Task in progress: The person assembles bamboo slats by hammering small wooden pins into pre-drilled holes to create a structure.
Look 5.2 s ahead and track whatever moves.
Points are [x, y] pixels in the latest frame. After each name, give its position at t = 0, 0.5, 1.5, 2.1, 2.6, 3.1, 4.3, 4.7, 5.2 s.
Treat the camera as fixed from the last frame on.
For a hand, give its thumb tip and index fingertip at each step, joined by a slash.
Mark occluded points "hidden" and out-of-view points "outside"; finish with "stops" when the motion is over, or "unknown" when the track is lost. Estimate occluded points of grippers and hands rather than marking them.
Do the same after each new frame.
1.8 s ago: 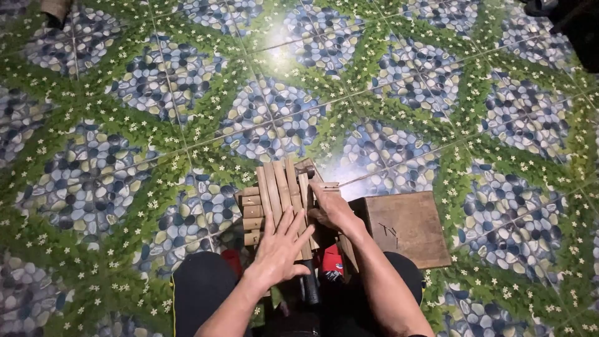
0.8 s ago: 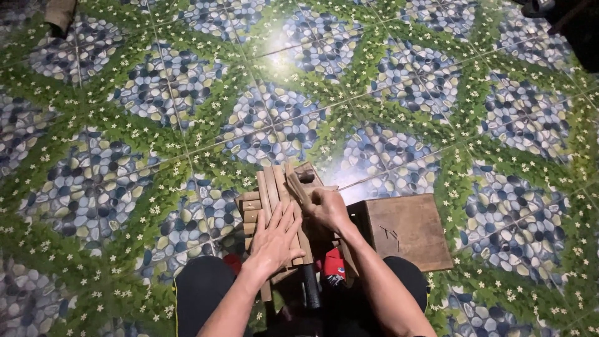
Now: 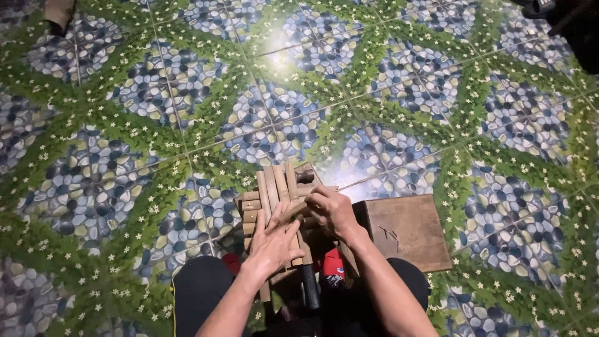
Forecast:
short bamboo slat: [295, 210] [309, 211] [311, 226] [311, 226] [311, 226] [311, 226] [311, 226] [309, 222] hidden
left hand: [305, 255]/[296, 221] [304, 256]/[300, 218] [277, 238]/[275, 204] [278, 240]/[278, 210] [272, 237]/[272, 209] [273, 239]/[269, 207] [297, 265]/[300, 228] [298, 263]/[296, 224] [289, 254]/[285, 219]
right hand: [309, 207]/[308, 204] [313, 213]/[310, 197] [306, 213]/[306, 190] [307, 213]/[308, 191] [310, 213]/[310, 194] [314, 209]/[315, 193] [311, 214]/[307, 199] [306, 209]/[304, 200] [296, 217]/[297, 202]

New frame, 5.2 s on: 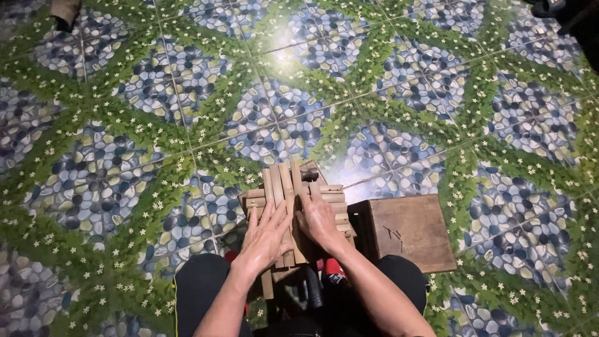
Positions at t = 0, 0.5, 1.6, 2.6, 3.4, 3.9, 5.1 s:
left hand: [292, 250]/[288, 215] [293, 250]/[291, 212] [286, 238]/[282, 206] [273, 223]/[271, 196] [278, 221]/[274, 191] [281, 219]/[276, 193] [288, 220]/[285, 201]
right hand: [299, 214]/[300, 198] [297, 212]/[302, 188] [294, 210]/[294, 193] [292, 210]/[292, 194] [292, 210]/[292, 195] [291, 211]/[290, 196] [316, 208]/[317, 183]

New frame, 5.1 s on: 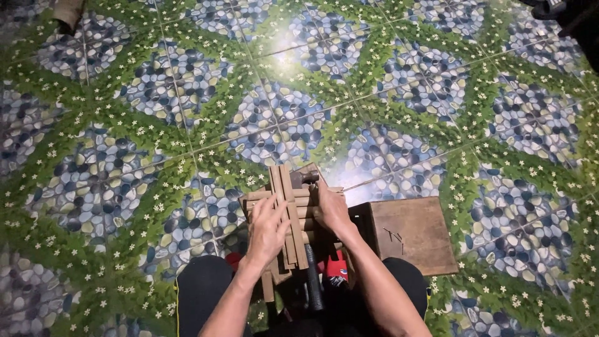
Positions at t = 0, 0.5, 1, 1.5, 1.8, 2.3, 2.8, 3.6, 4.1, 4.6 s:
short bamboo slat: [296, 229] [297, 222] [290, 225] [294, 215] [294, 214] [295, 206] [290, 233] [285, 235] [286, 232] [291, 226]
long bamboo slat: [279, 218] [279, 219] [283, 218] [291, 214] [290, 214] [294, 207] [286, 212] [280, 213] [281, 211] [281, 220]
long bamboo slat: [284, 216] [284, 216] [287, 215] [294, 213] [294, 213] [297, 207] [293, 213] [287, 213] [294, 215] [296, 218]
long bamboo slat: [288, 214] [290, 215] [292, 213] [298, 212] [298, 212] [300, 208] [297, 211] [292, 212] [298, 214] [302, 217]
long bamboo slat: [292, 213] [294, 214] [296, 213] [301, 212] [301, 211] [303, 208] [299, 209] [296, 210] [303, 213] [307, 216]
left hand: [289, 222]/[287, 203] [282, 216]/[271, 197] [283, 214]/[271, 198] [280, 204]/[276, 198] [279, 202]/[278, 197] [287, 205]/[285, 197] [281, 211]/[275, 195] [273, 206]/[275, 211] [287, 215]/[283, 197] [287, 221]/[269, 197]
right hand: [317, 210]/[318, 185] [294, 204]/[293, 184] [290, 209]/[295, 189] [285, 215]/[291, 193] [287, 224]/[295, 189] [287, 216]/[296, 187] [282, 216]/[278, 202] [277, 214]/[291, 185] [285, 209]/[290, 191] [295, 214]/[299, 191]

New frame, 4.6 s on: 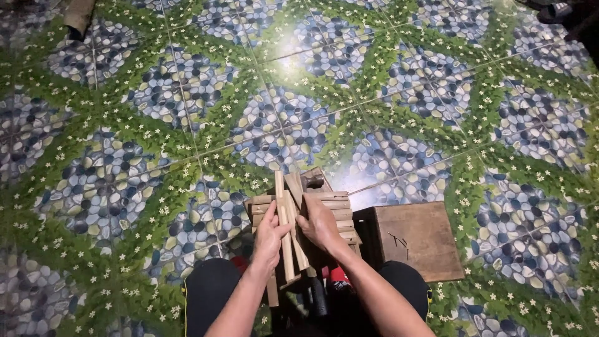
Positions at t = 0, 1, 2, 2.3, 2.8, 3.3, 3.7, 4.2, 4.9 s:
long bamboo slat: [310, 221] [317, 221] [323, 221] stops
left hand: [290, 227]/[273, 202] [306, 250]/[304, 222] [299, 248]/[295, 214] [301, 248]/[296, 213] [302, 248]/[299, 213] [290, 242]/[295, 209] [293, 243]/[292, 209] [298, 244]/[289, 212] [284, 236]/[275, 210]
right hand: [298, 219]/[303, 197] [317, 212]/[316, 195] [311, 216]/[311, 212] [313, 216]/[312, 206] [315, 219]/[316, 213] [303, 224]/[303, 215] [307, 229]/[307, 207] [312, 220]/[309, 211] [293, 231]/[292, 218]

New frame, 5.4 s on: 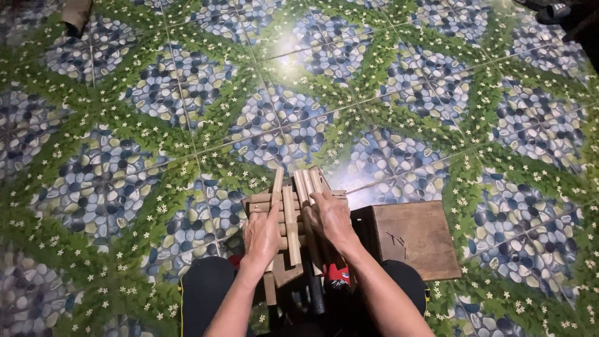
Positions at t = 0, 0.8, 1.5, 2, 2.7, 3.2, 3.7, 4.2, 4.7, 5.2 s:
short bamboo slat: [291, 225] [291, 226] [277, 224] stops
long bamboo slat: [273, 218] [300, 221] [290, 222] stops
long bamboo slat: [308, 222] [308, 223] [298, 223] stops
long bamboo slat: [316, 221] [317, 221] [308, 221] stops
long bamboo slat: [325, 219] [325, 219] [316, 220] stops
left hand: [274, 227]/[276, 204] [296, 229]/[300, 215] [277, 226]/[276, 215] [295, 234]/[293, 207] [294, 239]/[291, 208] [299, 243]/[294, 209] [298, 245]/[294, 209] [309, 251]/[304, 219] stops
right hand: [309, 210]/[312, 199] [312, 215]/[315, 205] [300, 219]/[302, 208] [302, 218]/[303, 207] [298, 217]/[297, 203] [304, 218]/[301, 201] [304, 223]/[302, 208] [312, 217]/[315, 210] [310, 214]/[315, 202] [310, 214]/[312, 198]

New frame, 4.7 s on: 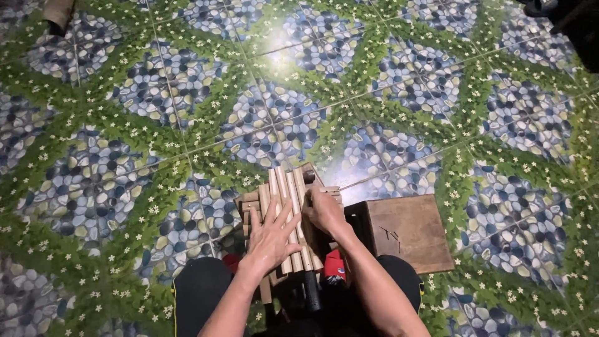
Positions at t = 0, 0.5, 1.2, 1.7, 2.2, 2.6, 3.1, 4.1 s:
left hand: [302, 249]/[298, 217] [302, 250]/[298, 218] [273, 232]/[275, 200] [273, 237]/[274, 201] [274, 241]/[274, 204] [276, 245]/[273, 210] stops

